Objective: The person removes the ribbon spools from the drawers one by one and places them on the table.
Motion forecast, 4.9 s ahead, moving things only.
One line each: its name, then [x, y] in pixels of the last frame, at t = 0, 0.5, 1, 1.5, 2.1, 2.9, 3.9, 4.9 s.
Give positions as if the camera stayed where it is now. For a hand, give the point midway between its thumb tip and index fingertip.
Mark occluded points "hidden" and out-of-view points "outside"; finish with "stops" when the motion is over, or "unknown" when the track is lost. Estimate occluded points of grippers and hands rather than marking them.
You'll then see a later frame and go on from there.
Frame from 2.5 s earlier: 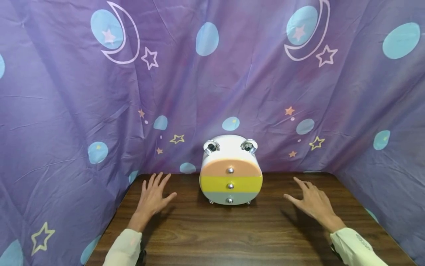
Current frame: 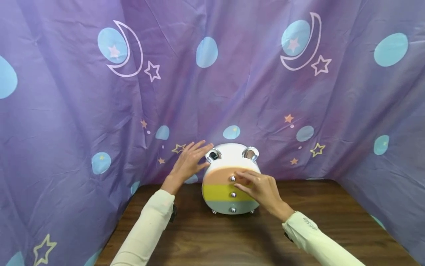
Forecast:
peach-orange drawer with silver knob: [230, 177] [230, 176] [230, 177] [231, 180] [232, 185] [233, 191] [235, 198] [236, 199]
right hand: [241, 178] [238, 179] [237, 178] [238, 185] [239, 189] [241, 199] [242, 208] [243, 209]

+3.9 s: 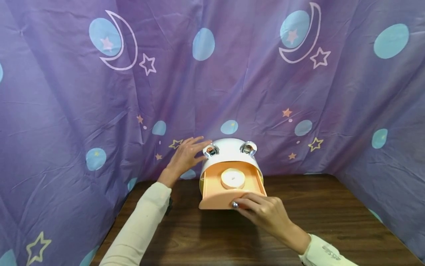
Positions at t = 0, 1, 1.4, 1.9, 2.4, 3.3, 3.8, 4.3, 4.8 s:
cream ribbon spool: [233, 179] [233, 179] [233, 179] [233, 179] [229, 180] [230, 177] [240, 170] [270, 162] [291, 178]
right hand: [240, 203] [241, 205] [243, 194] [243, 173] [236, 177] [234, 175] [244, 168] [269, 162] [291, 177]

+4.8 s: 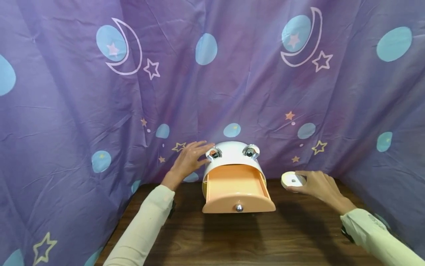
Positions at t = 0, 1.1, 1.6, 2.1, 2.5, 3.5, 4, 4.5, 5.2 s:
cream ribbon spool: [293, 181] [299, 202] stops
right hand: [294, 180] [300, 199] [300, 198] [303, 187] [299, 179] [271, 173] [258, 182] [246, 199] [242, 211]

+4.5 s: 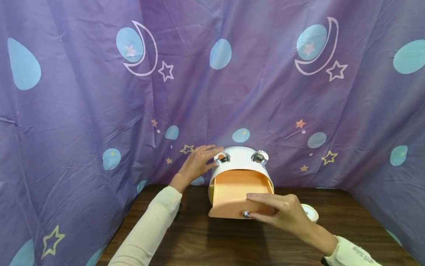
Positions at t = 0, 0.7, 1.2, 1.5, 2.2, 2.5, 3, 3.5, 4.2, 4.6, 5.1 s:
peach-orange drawer with silver knob: [244, 202] [243, 202] [244, 200] [242, 192] [240, 183] [240, 181] stops
yellow drawer with silver knob: [211, 194] [211, 194] [211, 194] [211, 194] [211, 194] [211, 194] [211, 194] [211, 194] [239, 196] [239, 197] [240, 200]
right hand: [255, 204] [251, 217] [251, 212] [250, 202] [248, 188] [247, 184] [247, 182] [245, 189] [244, 198] [245, 198] [246, 203]

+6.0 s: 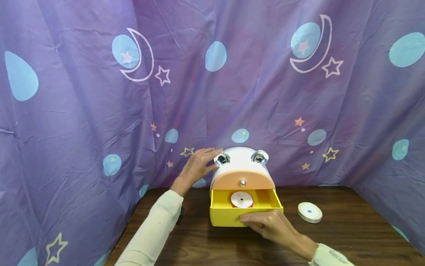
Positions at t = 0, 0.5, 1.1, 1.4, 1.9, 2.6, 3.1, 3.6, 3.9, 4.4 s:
right hand: [249, 221] [250, 227] [250, 229] [251, 230] [249, 229] [246, 198] [245, 206] stops

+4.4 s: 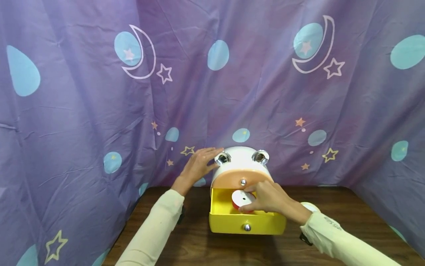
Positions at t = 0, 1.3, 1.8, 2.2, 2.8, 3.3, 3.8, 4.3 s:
red ribbon spool with white sides: [244, 199] [289, 193] [314, 207] [326, 225] [328, 227] stops
right hand: [247, 203] [288, 192] [314, 204] [327, 220] [328, 223] [329, 220] [322, 199] [302, 192]

